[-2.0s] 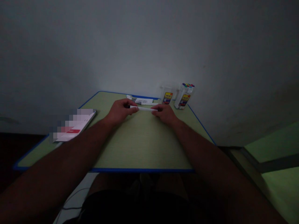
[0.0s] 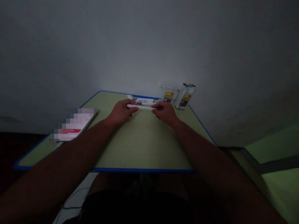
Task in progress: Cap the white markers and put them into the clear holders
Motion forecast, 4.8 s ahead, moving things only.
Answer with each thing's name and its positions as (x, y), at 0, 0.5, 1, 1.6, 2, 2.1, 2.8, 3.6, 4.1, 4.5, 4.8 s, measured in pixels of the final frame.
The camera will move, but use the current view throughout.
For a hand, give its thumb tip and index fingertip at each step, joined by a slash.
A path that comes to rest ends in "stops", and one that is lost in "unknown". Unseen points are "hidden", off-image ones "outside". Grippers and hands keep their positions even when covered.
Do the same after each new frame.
white marker with black ends: (142, 108) (142, 105) (142, 105) (137, 103) (135, 103) (134, 103) (143, 108) (145, 106) (145, 105) (147, 105) (149, 105)
left hand: (138, 109)/(136, 107) (134, 106)/(134, 104) (134, 106)/(134, 103) (138, 106)/(136, 105) (138, 104)/(136, 105) (138, 103)/(135, 106) (140, 112)/(141, 111) (136, 109)/(138, 106) (136, 109)/(136, 104) (136, 109)/(136, 103) (137, 111)/(138, 107)
right hand: (152, 111)/(151, 109) (155, 107)/(156, 106) (154, 106)/(156, 106) (150, 111)/(149, 112) (148, 112)/(149, 114) (148, 111)/(150, 113) (151, 105)/(152, 106) (159, 102)/(159, 103) (159, 103)/(159, 103) (160, 105)/(161, 101) (161, 100)/(163, 98)

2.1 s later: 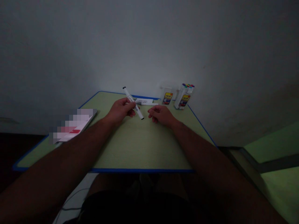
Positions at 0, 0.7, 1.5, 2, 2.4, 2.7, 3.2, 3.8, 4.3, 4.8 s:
white marker with black ends: (134, 103) (142, 109) (145, 107) (145, 106) (147, 105) (148, 105) (168, 95) (209, 80) (206, 82) (196, 85)
left hand: (138, 104)/(134, 106) (139, 112)/(141, 111) (135, 109)/(137, 106) (135, 110)/(135, 104) (135, 110)/(135, 104) (136, 112)/(137, 107) (139, 115)/(140, 113) (141, 118)/(141, 116) stops
right hand: (147, 111)/(149, 114) (150, 105)/(151, 106) (158, 102)/(158, 103) (158, 104)/(158, 103) (160, 105)/(160, 101) (161, 100)/(163, 98) (178, 87)/(180, 88) (231, 72)/(235, 72) (221, 68)/(224, 67) (203, 71)/(204, 70)

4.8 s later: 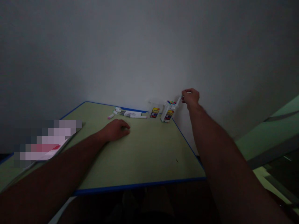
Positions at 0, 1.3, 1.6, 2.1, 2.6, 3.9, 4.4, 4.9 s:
white marker with black ends: (178, 103) (173, 111) hidden hidden hidden hidden hidden hidden
white marker with pink end: (139, 117) (139, 117) (139, 117) (139, 117) (138, 119) (140, 117) (144, 119) (144, 122)
white cap with pink end: (111, 116) (111, 116) (111, 116) (111, 116) (111, 117) (117, 121) (122, 119) (124, 120)
left hand: (130, 131)/(130, 129) (130, 131)/(129, 129) (129, 130)/(129, 128) (128, 129)/(127, 128) (112, 120)/(109, 114) (115, 122)/(116, 120) (125, 121)/(123, 119) (126, 121)/(125, 119)
right hand: (183, 93)/(184, 92) (176, 99)/(175, 102) (157, 107)/(156, 112) (143, 120)/(141, 115) (141, 121)/(140, 116) (143, 118)/(141, 116) (145, 122)/(144, 122) (144, 121)/(142, 120)

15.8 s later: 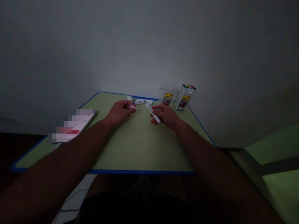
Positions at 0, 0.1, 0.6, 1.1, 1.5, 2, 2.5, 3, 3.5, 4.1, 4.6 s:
left hand: (137, 110)/(136, 108) (137, 110)/(136, 108) (136, 108)/(134, 108) (136, 108)/(134, 108) (136, 108)/(133, 109) (134, 104)/(131, 107) (136, 106)/(132, 109) (139, 110)/(136, 112) stops
right hand: (152, 111)/(152, 109) (152, 111)/(152, 109) (152, 113)/(151, 110) (150, 112)/(151, 110) (151, 113)/(151, 111) (151, 115)/(150, 112) (150, 117)/(149, 115) (150, 118)/(149, 115) (150, 117)/(149, 114) (150, 116)/(149, 114) (150, 114)/(155, 109)

